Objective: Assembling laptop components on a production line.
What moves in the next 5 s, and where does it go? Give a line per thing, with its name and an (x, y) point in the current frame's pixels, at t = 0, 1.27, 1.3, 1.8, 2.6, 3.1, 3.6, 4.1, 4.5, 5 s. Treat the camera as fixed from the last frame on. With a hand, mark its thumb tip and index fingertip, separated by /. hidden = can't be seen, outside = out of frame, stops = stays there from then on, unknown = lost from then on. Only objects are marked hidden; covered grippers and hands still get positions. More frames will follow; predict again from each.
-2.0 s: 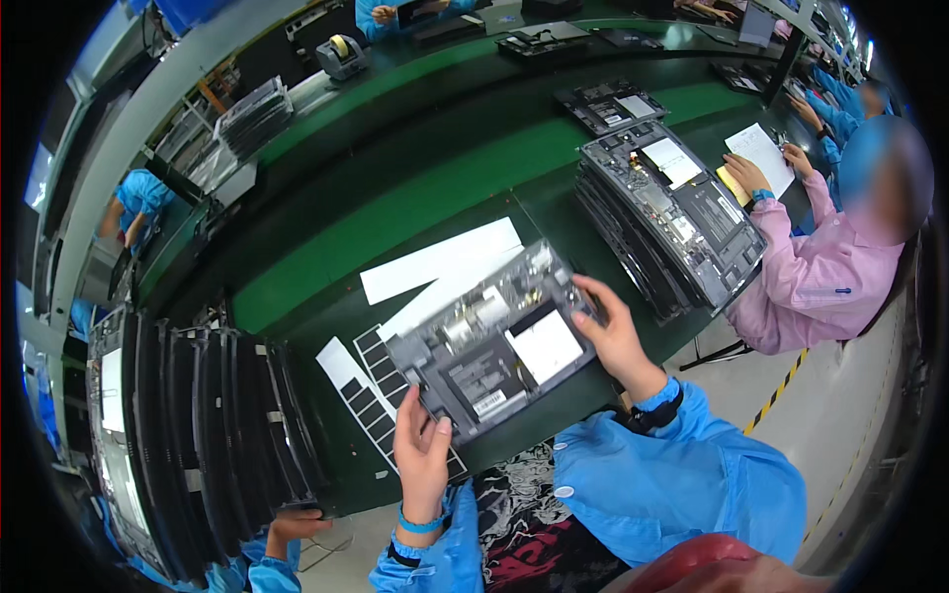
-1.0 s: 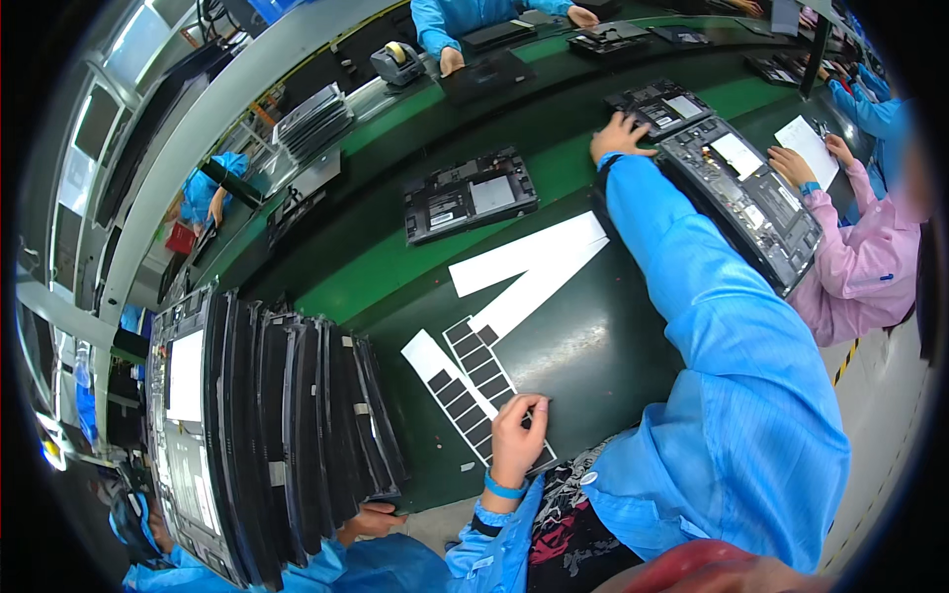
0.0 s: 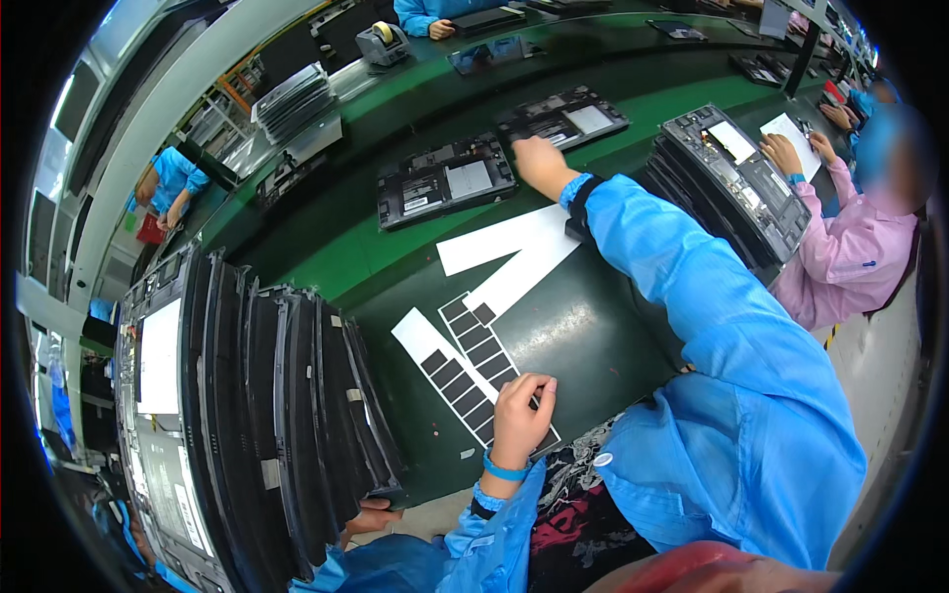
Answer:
open laptop chassis: (562, 122) (525, 158) (528, 174) (587, 342) stops
black tweezers: hidden hidden hidden hidden (506, 274) (513, 269) (618, 261) (618, 262) stops
small black sticker: hidden hidden hidden (481, 313) (481, 313) (484, 306) (574, 293) (581, 288) stops
left hand: (553, 383)/(550, 385) (519, 371)/(484, 343) (514, 371)/(474, 343) (541, 385)/(508, 365) (517, 340)/(493, 309) (515, 336)/(495, 310) (564, 298)/(558, 313) (573, 295)/(561, 307) stops
right hand: (523, 156)/(522, 156) (618, 133)/(614, 119) (624, 146)/(618, 131) (683, 279)/(670, 269) (497, 274)/(498, 273) (505, 264)/(502, 265) (609, 255)/(603, 259) (610, 258)/(603, 261) (608, 260)/(602, 262) (607, 266)/(602, 268)

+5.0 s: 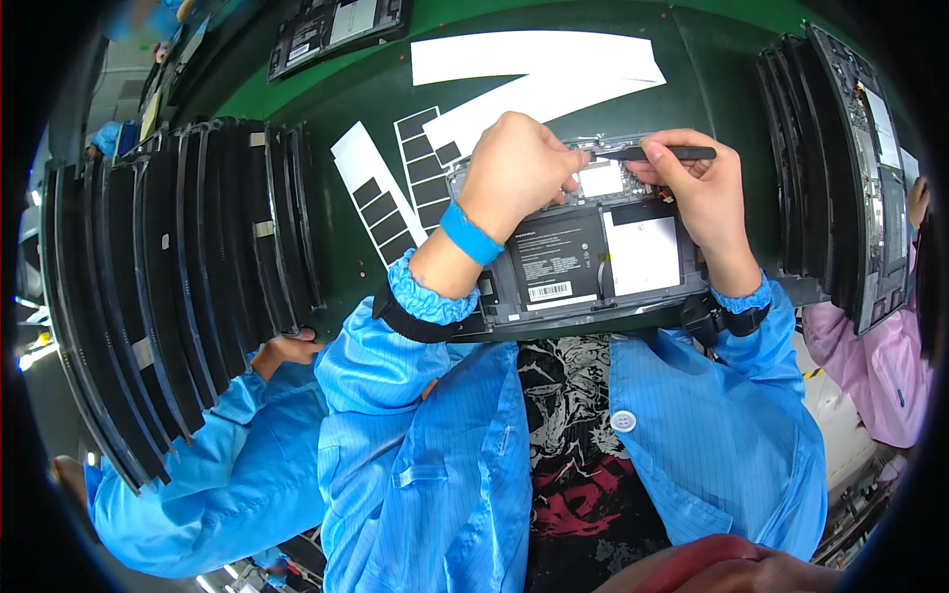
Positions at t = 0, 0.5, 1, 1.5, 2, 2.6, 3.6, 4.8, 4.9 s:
black tweezers: (658, 153) (691, 139) (443, 157) (409, 158) (523, 137) (602, 162) (554, 140) (714, 117) (728, 140)
small black sticker: (371, 188) (371, 188) (371, 188) (377, 202) (432, 180) (524, 187) hidden hidden hidden
small black sticker: hidden hidden hidden hidden hidden (375, 201) (375, 201) (618, 125) (658, 141)
left hand: (584, 158)/(563, 172) (588, 152)/(547, 184) (437, 248)/(391, 210) (430, 229)/(383, 191) (416, 227)/(376, 197) (550, 289)/(555, 244) (545, 264)/(517, 205) (493, 254)/(472, 209) (598, 274)/(598, 212)
right hand: (648, 143)/(640, 142) (674, 125)/(664, 120) (411, 170)/(422, 160) (391, 169)/(402, 156) (507, 125)/(506, 116) (596, 150)/(588, 143) (539, 126)/(535, 118) (687, 105)/(671, 91) (729, 124)/(716, 113)

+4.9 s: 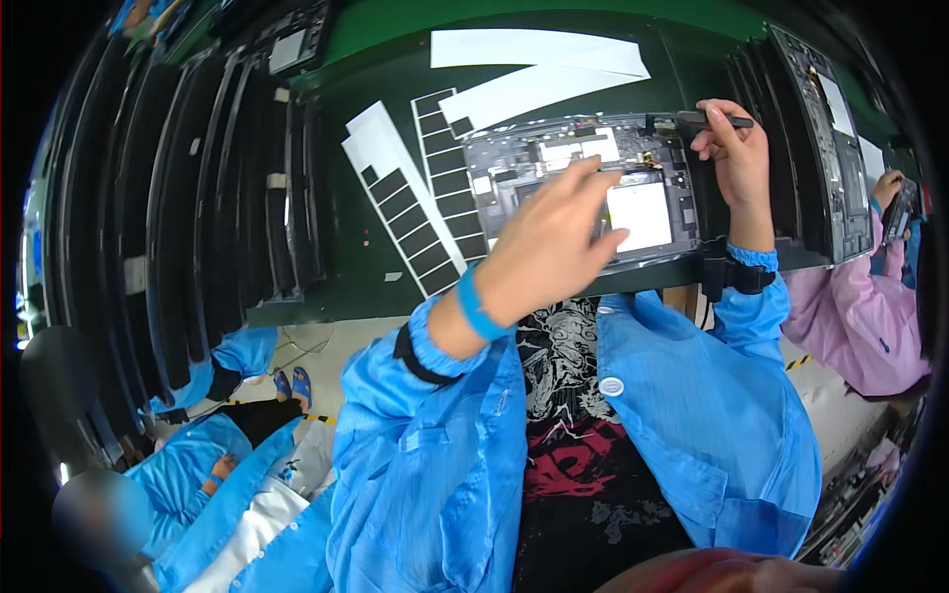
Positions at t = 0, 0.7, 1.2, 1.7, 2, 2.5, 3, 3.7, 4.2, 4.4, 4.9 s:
open laptop chassis: (584, 196) (584, 196) (584, 196) (578, 197) (522, 11) outside stops
open laptop chassis: (824, 136) (824, 136) (824, 136) (824, 136) (824, 136) (824, 136) (824, 141) (590, 225) (598, 194) stops
black tweezers: (707, 123) (682, 131) (685, 128) (695, 177) (712, 139) (744, 40) hidden hidden (686, 127) (536, 80) (512, 90)
small black sticker: (649, 125) (631, 145) hidden hidden hidden hidden hidden hidden hidden hidden hidden
left hand: (608, 226)/(607, 171) (646, 255)/(664, 204) (666, 241)/(667, 174) (518, 250)/(490, 205) (459, 183)/(429, 132) (572, 211)/(581, 196) (839, 249)/(813, 173) (472, 189)/(502, 156) (488, 163)/(469, 132) (500, 153)/(473, 117) (503, 166)/(481, 123)
right hand: (708, 109)/(696, 103) (682, 123)/(672, 119) (688, 118)/(673, 113) (683, 206)/(691, 173) (648, 7)/outside (716, 75)/(720, 50) (862, 215)/(866, 208) (717, 195)/(723, 168) (705, 138)/(691, 110) (526, 63)/(518, 76) (497, 87)/(505, 90)

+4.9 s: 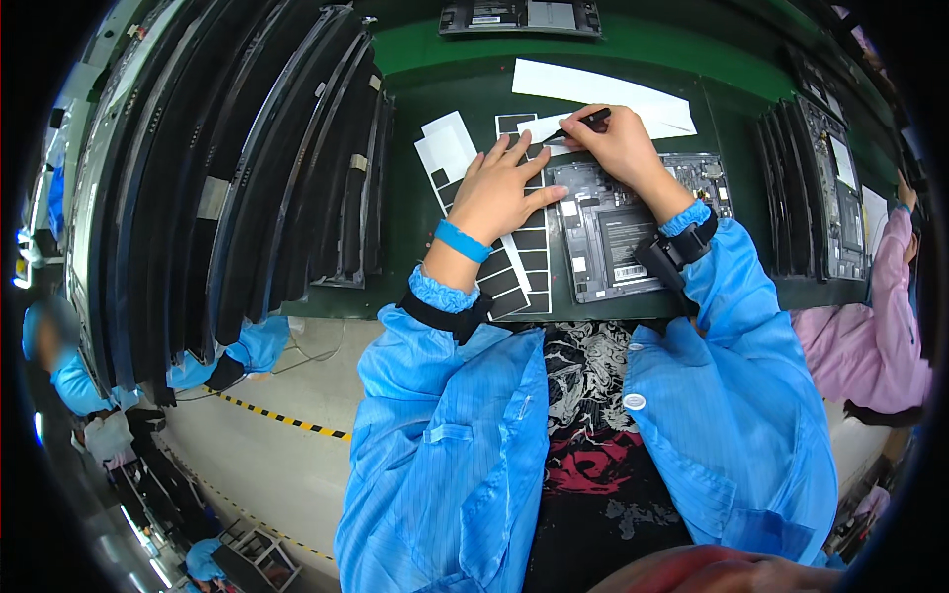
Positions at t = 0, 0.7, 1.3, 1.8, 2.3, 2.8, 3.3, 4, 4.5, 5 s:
black tweezers: (577, 126) (718, 154) (698, 158) (695, 160) (695, 161) (694, 162) (739, 168) (494, 154) (620, 133) (663, 179)
small black sticker: (535, 150) (663, 161) (654, 166) (654, 168) (652, 169) (654, 170) hidden hidden hidden hidden
small black sticker: hidden hidden (445, 175) (445, 175) (445, 175) (445, 175) (445, 175) (500, 161) (548, 151) (616, 192)
left hand: (562, 194)/(543, 152) (573, 157)/(562, 153) (644, 175)/(625, 178) (648, 168)/(627, 173) (643, 171)/(623, 172) (642, 173)/(614, 177) (524, 207)/(499, 185) (499, 230)/(457, 187) (491, 226)/(454, 186) (618, 264)/(622, 227)
right hand: (566, 121)/(569, 125) (709, 141)/(704, 140) (692, 153)/(686, 152) (687, 155)/(684, 152) (685, 157)/(683, 154) (685, 157)/(683, 157) (732, 153)/(720, 144) (483, 157)/(490, 152) (613, 122)/(604, 119) (662, 172)/(650, 168)

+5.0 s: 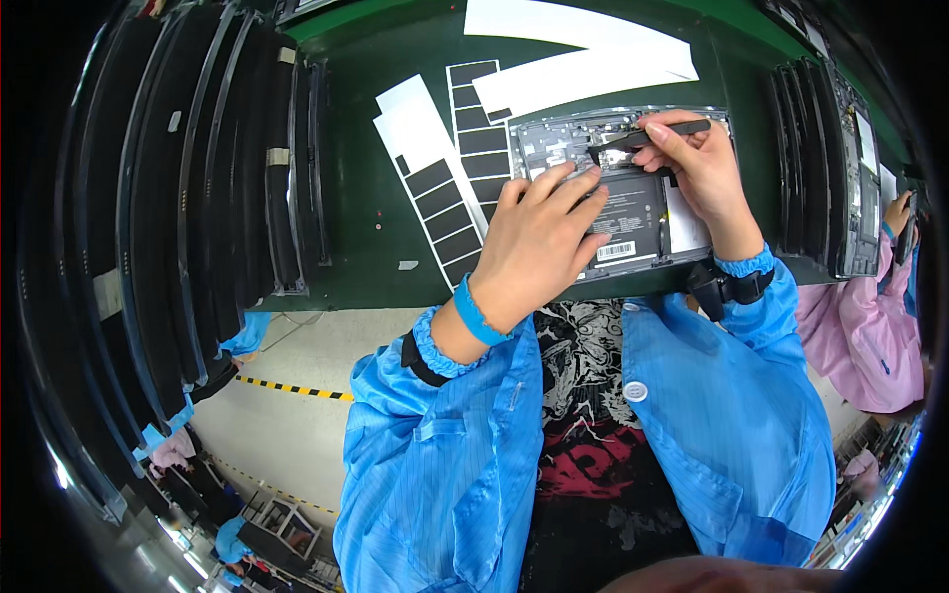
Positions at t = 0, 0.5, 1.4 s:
black tweezers: (655, 135) (653, 125) (436, 110)
left hand: (599, 237)/(603, 193) (615, 235)/(610, 185) (441, 187)/(388, 143)
right hand: (654, 127)/(639, 120) (650, 120)/(638, 112) (417, 117)/(430, 113)

